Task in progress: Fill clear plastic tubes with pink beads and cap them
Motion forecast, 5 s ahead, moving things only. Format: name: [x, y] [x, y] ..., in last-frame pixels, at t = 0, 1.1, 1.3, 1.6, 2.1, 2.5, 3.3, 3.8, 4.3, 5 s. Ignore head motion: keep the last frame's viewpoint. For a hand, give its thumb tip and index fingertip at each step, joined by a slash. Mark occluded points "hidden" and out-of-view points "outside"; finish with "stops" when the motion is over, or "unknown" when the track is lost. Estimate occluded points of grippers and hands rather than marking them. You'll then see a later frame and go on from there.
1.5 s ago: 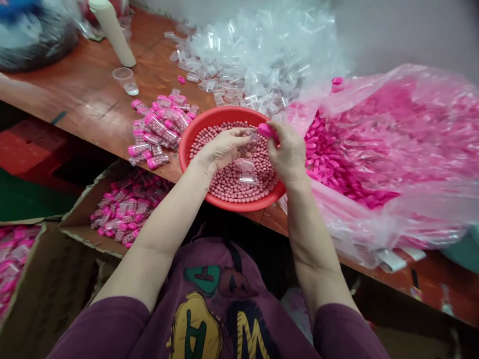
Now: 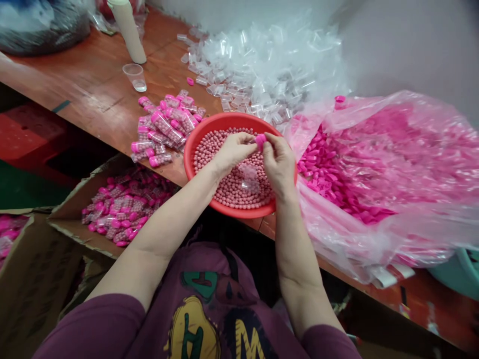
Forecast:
clear plastic tube: hidden hidden [257, 153] [257, 142] hidden hidden [251, 150] [241, 149] [244, 151] [248, 153]
right hand: [264, 143]/[263, 133] [243, 162]/[242, 158] [246, 157]/[250, 147] [247, 151]/[256, 133] [248, 156]/[241, 157] [240, 143]/[248, 136] [246, 157]/[257, 146] [251, 154]/[255, 151] [310, 158]/[306, 158] [312, 160]/[316, 146]

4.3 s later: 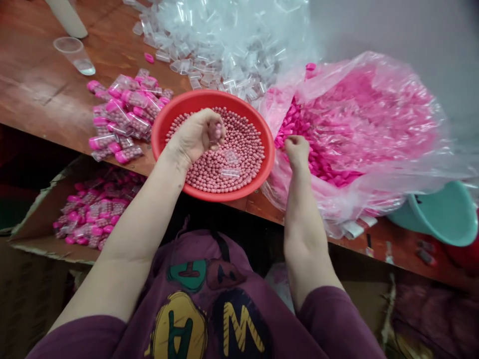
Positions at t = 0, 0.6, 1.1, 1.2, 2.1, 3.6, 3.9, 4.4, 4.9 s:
clear plastic tube: [216, 131] [221, 132] [219, 124] [221, 124] [219, 126] [223, 128] [224, 130] [205, 114] hidden
pink cap: hidden hidden [226, 114] [228, 114] [227, 118] [227, 119] [228, 122] [204, 100] hidden
clear plastic tube: [231, 158] [231, 158] [231, 158] [231, 158] [231, 158] [231, 158] [231, 158] [231, 158] [235, 136]
left hand: [221, 115]/[215, 123] [225, 126]/[226, 121] [227, 122]/[226, 118] [227, 123]/[229, 117] [226, 123]/[225, 122] [226, 126]/[224, 124] [230, 124]/[225, 128] [211, 110]/[214, 109] [226, 133]/[228, 131]
right hand: [286, 131]/[283, 131] [287, 132]/[289, 118] [227, 116]/[225, 111] [230, 114]/[228, 112] [229, 125]/[227, 113] [216, 140]/[222, 114] [214, 141]/[222, 120] [214, 133]/[229, 101] [226, 142]/[228, 124]

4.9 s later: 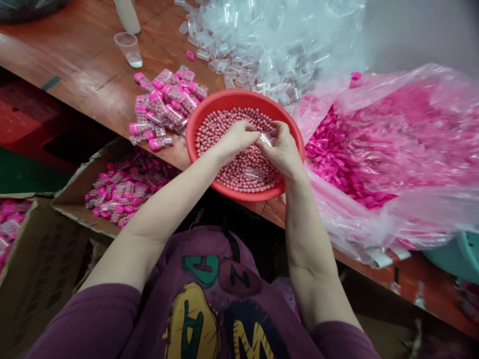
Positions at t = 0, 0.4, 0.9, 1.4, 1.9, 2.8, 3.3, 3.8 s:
clear plastic tube: [266, 140] [248, 136] [245, 145] [239, 124] [247, 128] [246, 140] [242, 127] [250, 130]
left hand: [258, 136]/[260, 134] [248, 131]/[249, 123] [238, 132]/[243, 130] [233, 114]/[236, 112] [251, 123]/[256, 122] [257, 127]/[251, 136] [245, 104]/[255, 112] [249, 118]/[253, 120]
right hand: [254, 145]/[259, 127] [249, 146]/[245, 127] [249, 149]/[240, 140] [241, 139]/[239, 121] [252, 129]/[251, 108] [251, 146]/[254, 133] [271, 131]/[268, 125] [318, 158]/[316, 153]

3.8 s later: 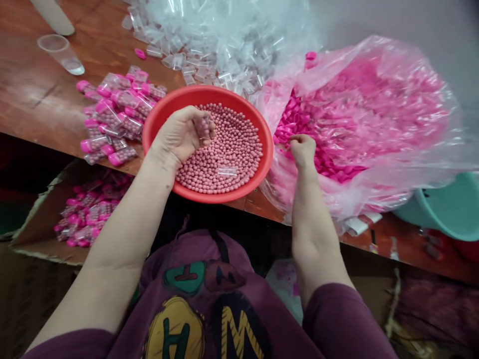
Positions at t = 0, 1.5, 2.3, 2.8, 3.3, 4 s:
clear plastic tube: [205, 128] [195, 124] [206, 118] [205, 122] [202, 121] [208, 126]
pink cap: hidden [223, 132] [210, 104] [205, 107] [203, 108] [215, 110]
left hand: [205, 115]/[209, 116] [196, 116]/[197, 111] [210, 116]/[211, 112] [214, 116]/[212, 119] stops
right hand: [288, 142]/[285, 137] [229, 137]/[229, 141] [219, 116]/[215, 110] [216, 115]/[208, 118] [215, 120]/[206, 118] [213, 122]/[213, 99]

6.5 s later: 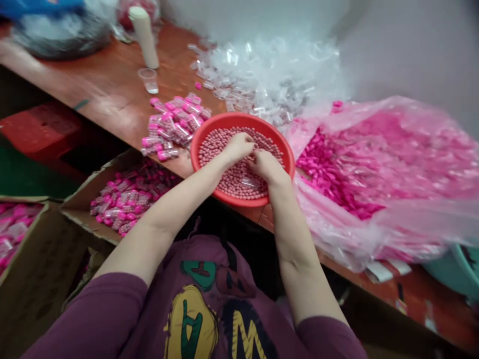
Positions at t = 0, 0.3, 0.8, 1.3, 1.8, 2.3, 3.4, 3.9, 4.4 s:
clear plastic tube: [251, 182] [251, 182] [251, 182] [251, 182] [251, 182] [251, 182] [251, 182] [257, 181] [252, 172]
pink cap: hidden hidden hidden hidden [268, 139] [253, 136] [285, 135] [316, 172] [290, 189]
left hand: [254, 148]/[260, 144] [252, 144]/[256, 142] [254, 141]/[258, 139] [254, 140]/[257, 139] [262, 143]/[262, 142] [256, 141]/[257, 140] [256, 136]/[259, 137] [247, 190]/[251, 187] [245, 176]/[248, 172]
right hand: [251, 159]/[248, 159] [252, 148]/[247, 148] [315, 164]/[313, 161] [329, 158]/[325, 158] [275, 142]/[276, 141] [254, 146]/[256, 145] [283, 141]/[281, 139] [315, 172]/[314, 171] [284, 186]/[284, 183]

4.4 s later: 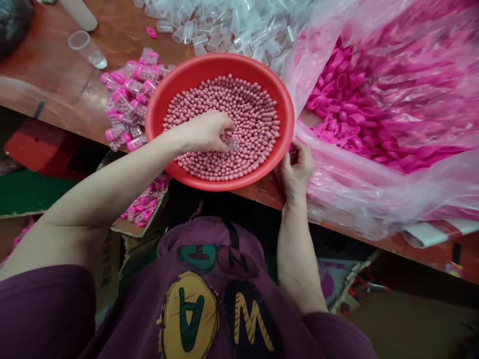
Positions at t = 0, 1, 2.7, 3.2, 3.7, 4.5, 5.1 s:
clear plastic tube: [231, 143] [235, 144] [223, 129] [226, 133] [216, 119] [218, 105] [218, 112]
pink cap: [291, 150] [288, 148] [222, 79] hidden hidden [251, 75] [223, 87]
left hand: [225, 149]/[228, 142] [226, 149]/[230, 148] [230, 81]/[235, 114] [227, 85]/[237, 119] [226, 120]/[225, 111] [218, 124]/[230, 89] [234, 109]/[232, 107]
right hand: [282, 148]/[285, 143] [281, 147]/[281, 142] [225, 96]/[227, 90] unknown

